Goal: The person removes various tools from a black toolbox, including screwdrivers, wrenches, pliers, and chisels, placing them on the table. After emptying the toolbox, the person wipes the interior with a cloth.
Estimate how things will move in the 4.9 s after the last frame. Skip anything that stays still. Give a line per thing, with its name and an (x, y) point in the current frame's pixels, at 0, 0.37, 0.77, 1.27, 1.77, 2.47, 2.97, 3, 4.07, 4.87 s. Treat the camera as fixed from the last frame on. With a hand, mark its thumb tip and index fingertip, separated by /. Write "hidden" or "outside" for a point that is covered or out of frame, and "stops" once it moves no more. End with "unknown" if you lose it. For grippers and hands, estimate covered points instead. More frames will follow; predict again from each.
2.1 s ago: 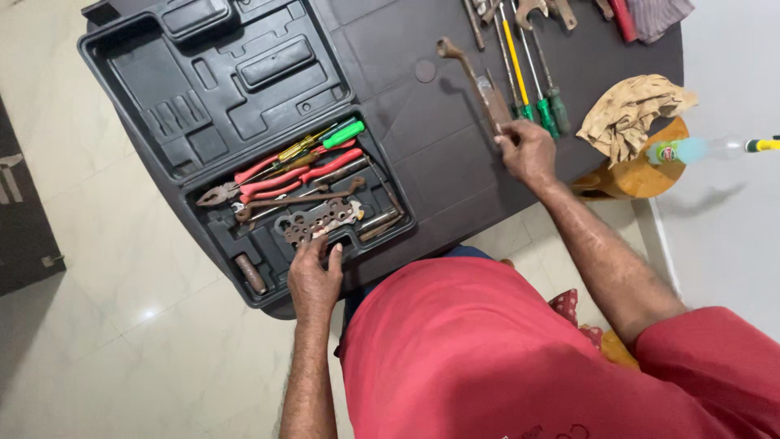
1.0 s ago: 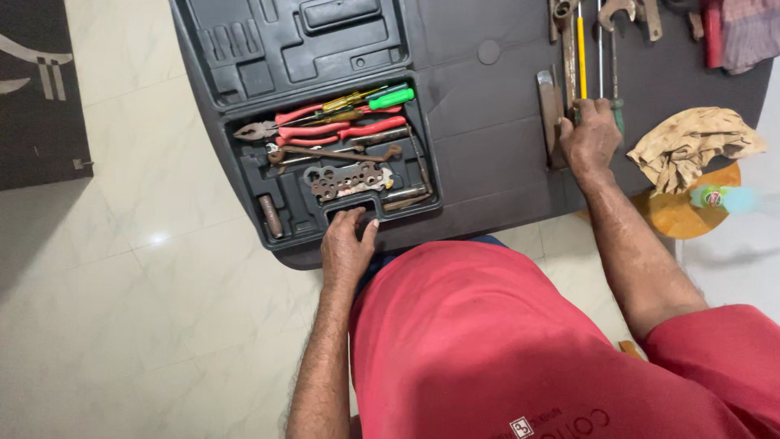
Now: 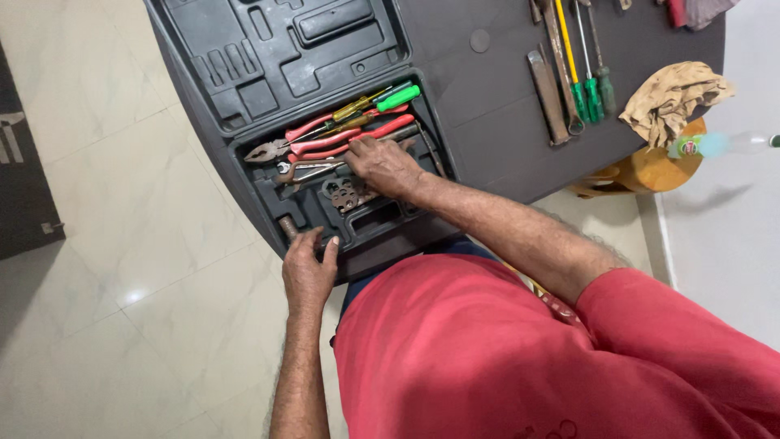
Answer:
rusty offset ring wrench: (341, 162) (491, 83) (551, 63) (554, 64) (558, 68) stops
steel tube socket: (435, 186) (435, 186) (435, 186) (435, 186) (423, 187) (421, 185) (526, 101) (530, 96) (506, 114) (546, 108)
rusty tube socket: (289, 228) (289, 228) (289, 228) (289, 228) (289, 228) (293, 219) (295, 226) (297, 226) (505, 126) (532, 110)
left hand: (335, 240)/(321, 229) (408, 219)/(393, 208) (455, 205)/(441, 195) (428, 216)/(412, 206) (331, 231)/(316, 222) (318, 248)/(290, 211) (315, 234)/(305, 227) (316, 233)/(307, 227) (503, 183)/(476, 167) (348, 224)/(331, 211)
right hand: (365, 178)/(356, 159) (508, 110)/(510, 102) (562, 78)/(562, 71) (555, 82)/(565, 72) (436, 192)/(429, 178) (446, 187)/(429, 178) (535, 112)/(539, 99) (538, 110)/(543, 98) (510, 135)/(523, 116) (464, 169)/(468, 161)

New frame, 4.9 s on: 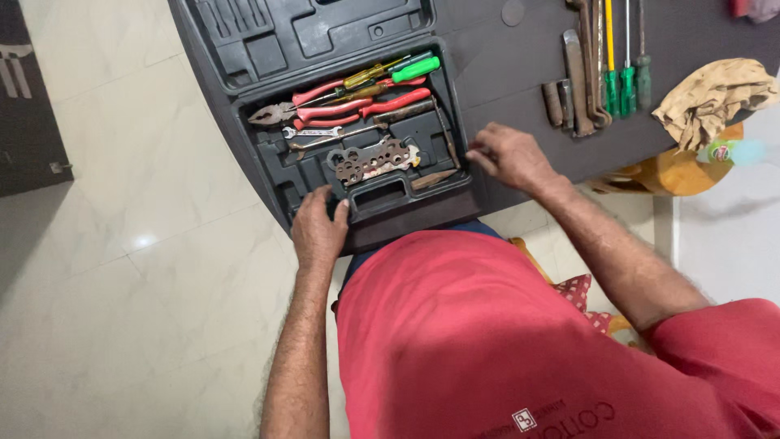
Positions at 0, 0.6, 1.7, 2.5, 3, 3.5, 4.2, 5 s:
short rusty tapered chisel: (433, 179) (437, 177) (436, 170) (508, 148) (532, 113) (540, 104) (548, 113) (548, 113)
thin dark metal punch: (447, 137) (447, 137) (447, 137) (447, 137) (447, 137) (447, 137) (450, 117) (455, 117)
left hand: (344, 204)/(327, 189) (309, 212)/(298, 197) (435, 180)/(432, 176) (456, 187)/(446, 170) (354, 185)/(341, 167) (360, 180)/(341, 158) (361, 182)/(348, 163) (464, 183)/(446, 164)
right hand: (473, 158)/(478, 150) (440, 179)/(447, 167) (461, 165)/(460, 159) (544, 151)/(534, 146) (542, 137)/(547, 126) (549, 113)/(560, 113) (447, 133)/(461, 124) (463, 119)/(466, 118)

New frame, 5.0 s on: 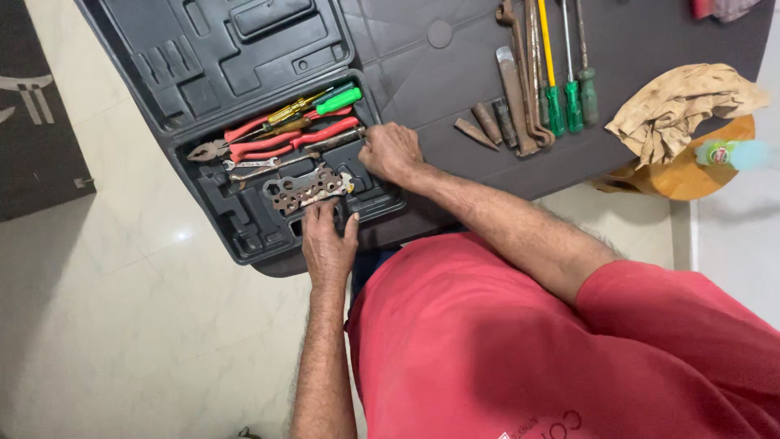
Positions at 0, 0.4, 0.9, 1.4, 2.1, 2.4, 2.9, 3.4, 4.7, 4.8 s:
thin dark metal punch: (366, 144) (469, 146) (502, 121) (481, 123) stops
rusty multi-hole wrench: (307, 191) (307, 191) (307, 191) (307, 191) (302, 191) (407, 79) (457, 18) (443, 22) stops
gray flat multi-wrench: (280, 187) (280, 187) (280, 187) (280, 187) (280, 187) (280, 187) (280, 187) (280, 187) (355, 186) (404, 121)
left hand: (356, 218)/(335, 200) (371, 215)/(351, 196) (372, 218)/(355, 199) (293, 217)/(275, 206) (254, 213)/(247, 199) (274, 211)/(267, 199) (324, 225)/(312, 214) (278, 215)/(263, 200) (314, 209)/(296, 184) (328, 211)/(304, 182)
right hand: (368, 148)/(373, 146) (472, 113)/(482, 113) (502, 105)/(511, 89) (401, 159)/(409, 144) (311, 192)/(310, 184) (422, 108)/(426, 102) (467, 35)/(479, 37) (431, 75)/(443, 58) (373, 192)/(370, 181) (413, 140)/(414, 128)

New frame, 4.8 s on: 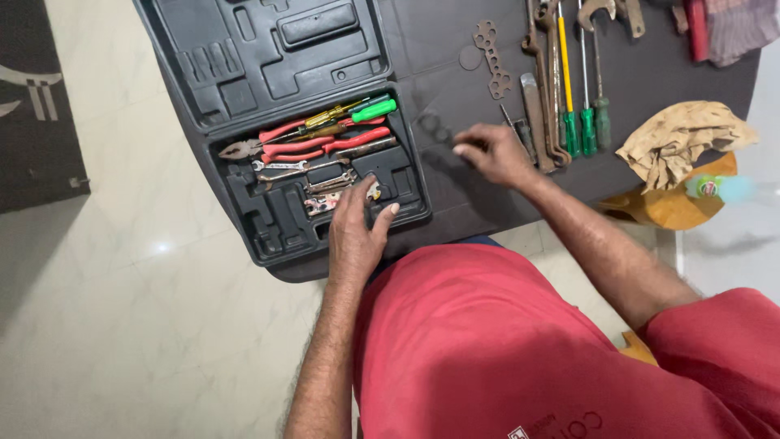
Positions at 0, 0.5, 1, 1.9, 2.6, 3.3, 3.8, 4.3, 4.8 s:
gray flat multi-wrench: (446, 135) (501, 53) (491, 52) stops
white patterned multi-wrench: (331, 201) (331, 201) (331, 201) (340, 203) (508, 62) stops
small rusty spanner: hidden hidden hidden (336, 186) (336, 186) (336, 186) (338, 188) (350, 162) (471, 72)
left hand: (392, 209)/(372, 182) (391, 238)/(375, 221) (322, 215)/(315, 206) (305, 218)/(295, 200) (376, 229)/(365, 215) (333, 235)/(325, 224) (295, 238)/(288, 226) (298, 236)/(291, 223) (339, 241)/(330, 230)
right hand: (458, 152)/(460, 141) (507, 63)/(515, 60) (471, 79)/(475, 65) (366, 199)/(366, 190) (517, 85)/(523, 85) (406, 173)/(406, 164) (354, 193)/(350, 189) (369, 173)/(367, 166) (479, 80)/(484, 81)

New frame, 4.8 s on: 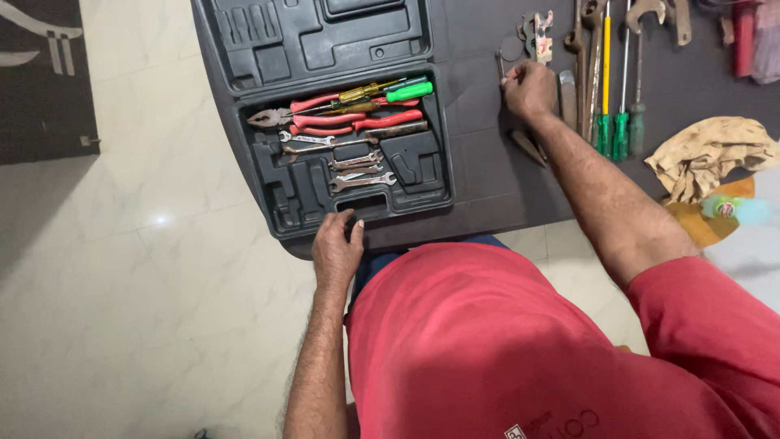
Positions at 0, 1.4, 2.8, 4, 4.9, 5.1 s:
medium open-end spanners: (363, 182) (364, 179) (520, 63) (524, 74) stops
small brown spanner: (357, 167) (357, 167) (357, 167) (397, 122) (513, 75) (513, 75)
left hand: (360, 223)/(351, 211) (299, 211)/(295, 200) (377, 218)/(368, 207) (311, 209)/(305, 196) (379, 214)/(370, 201) (365, 209)/(357, 197)
right hand: (508, 78)/(513, 79) (381, 176)/(385, 178) (518, 78)/(527, 73) (408, 141)/(412, 133) (482, 92)/(494, 88) (399, 165)/(401, 154)

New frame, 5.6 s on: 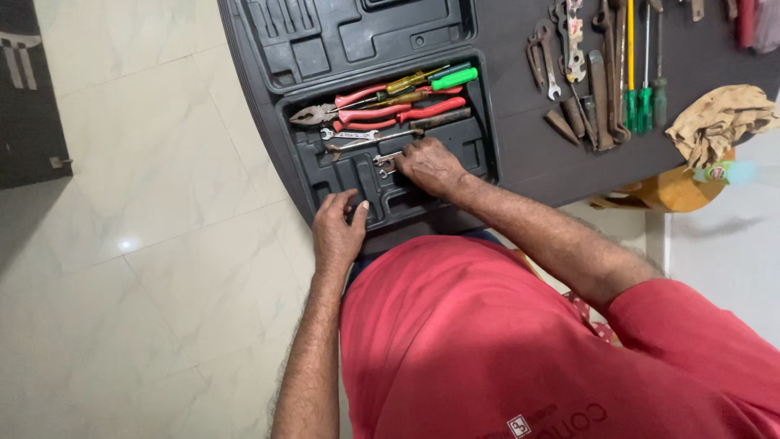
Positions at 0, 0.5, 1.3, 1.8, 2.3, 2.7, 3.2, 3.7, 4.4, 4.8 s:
small tarnished spanner: (392, 165) (396, 161) (553, 53) (551, 60) stops
small silver spanner: (386, 156) (386, 156) (386, 156) (392, 153) (401, 151) (440, 128) (525, 67) (535, 63) stops
left hand: (366, 205)/(355, 192) (378, 200)/(368, 187) (449, 188)/(437, 175) (401, 197)/(390, 185) (368, 205)/(358, 190) (397, 203)/(386, 189) (452, 196)/(441, 181) (422, 205)/(410, 192) (366, 200)/(357, 185) (367, 201)/(357, 186)
right hand: (410, 167)/(408, 163) (417, 163)/(418, 158) (545, 65)/(551, 59) (419, 153)/(418, 149) (423, 153)/(424, 150) (467, 137)/(469, 130) (542, 84)/(544, 80) (468, 136)/(469, 127) (422, 155)/(421, 152) (418, 155)/(418, 152)

